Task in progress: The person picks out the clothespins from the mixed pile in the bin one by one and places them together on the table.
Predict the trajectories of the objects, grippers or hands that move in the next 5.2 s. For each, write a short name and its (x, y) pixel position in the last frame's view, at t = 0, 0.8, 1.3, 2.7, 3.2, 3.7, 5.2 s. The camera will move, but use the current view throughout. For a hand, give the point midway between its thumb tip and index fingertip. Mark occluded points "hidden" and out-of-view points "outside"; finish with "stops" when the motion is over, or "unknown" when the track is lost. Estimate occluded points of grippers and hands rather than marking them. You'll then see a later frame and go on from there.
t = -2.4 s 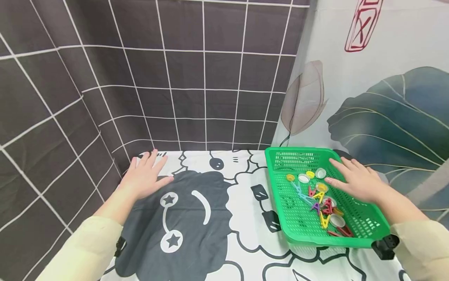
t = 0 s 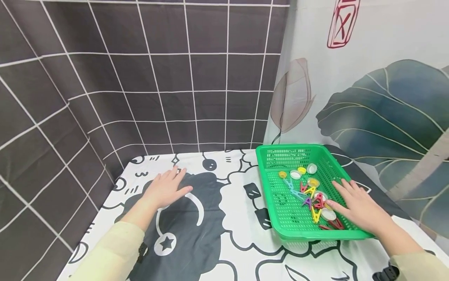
left hand: (190, 179) (211, 178) (225, 181) (255, 183) (262, 184) (270, 183) (299, 186)

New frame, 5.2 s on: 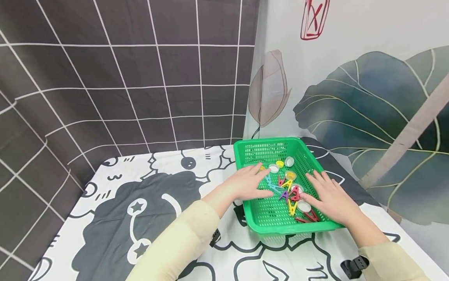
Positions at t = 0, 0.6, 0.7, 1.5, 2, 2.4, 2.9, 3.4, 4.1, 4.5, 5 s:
left hand: (275, 182) (283, 176) unknown

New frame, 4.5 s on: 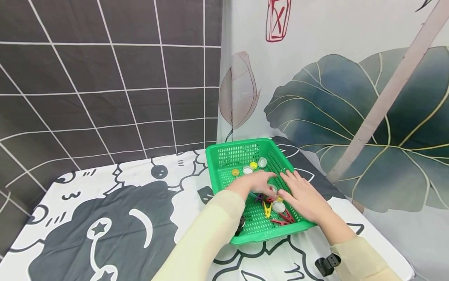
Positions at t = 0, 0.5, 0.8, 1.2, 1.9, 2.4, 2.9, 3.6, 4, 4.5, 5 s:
pinkish-red clothespin: (269, 195) (269, 195) (269, 195) (269, 195) (268, 194) (268, 194) (268, 194) (269, 182) (263, 171) (258, 159) (242, 154)
left hand: (282, 186) (277, 192) (276, 193) (275, 196) (275, 196) (273, 197) (273, 197) (274, 188) (269, 176) (263, 165) (247, 159)

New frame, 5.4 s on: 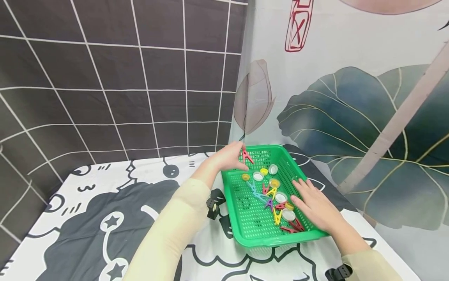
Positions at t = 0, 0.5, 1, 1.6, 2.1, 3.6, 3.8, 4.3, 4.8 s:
pinkish-red clothespin: (247, 157) (232, 157) (217, 165) (200, 174) (188, 177) (146, 189) (140, 192) (135, 197) (132, 197)
left hand: (250, 160) (235, 160) (221, 168) (203, 176) (191, 180) (149, 192) (144, 195) (138, 199) (136, 201)

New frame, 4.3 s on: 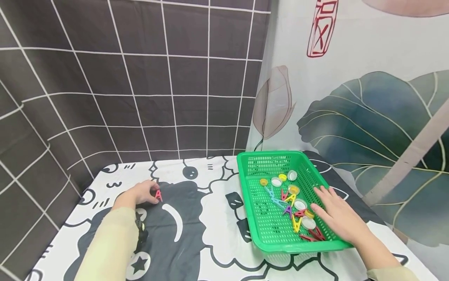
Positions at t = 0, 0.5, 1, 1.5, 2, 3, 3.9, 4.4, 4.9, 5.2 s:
left hand: (159, 197) (158, 200) (158, 200) (166, 191) (186, 181) (230, 172) (263, 166) (280, 162) (293, 162) (296, 163)

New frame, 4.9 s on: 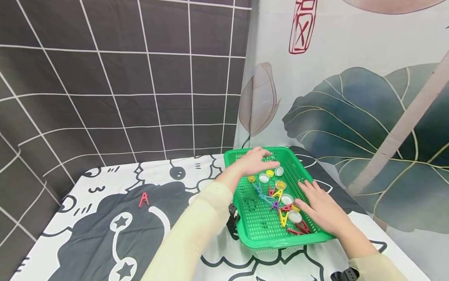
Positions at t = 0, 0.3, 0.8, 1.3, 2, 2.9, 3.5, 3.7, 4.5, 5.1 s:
left hand: (278, 159) (281, 159) (280, 161) (284, 171) (278, 183) (278, 189) (278, 190) (277, 190) (272, 192) (278, 191)

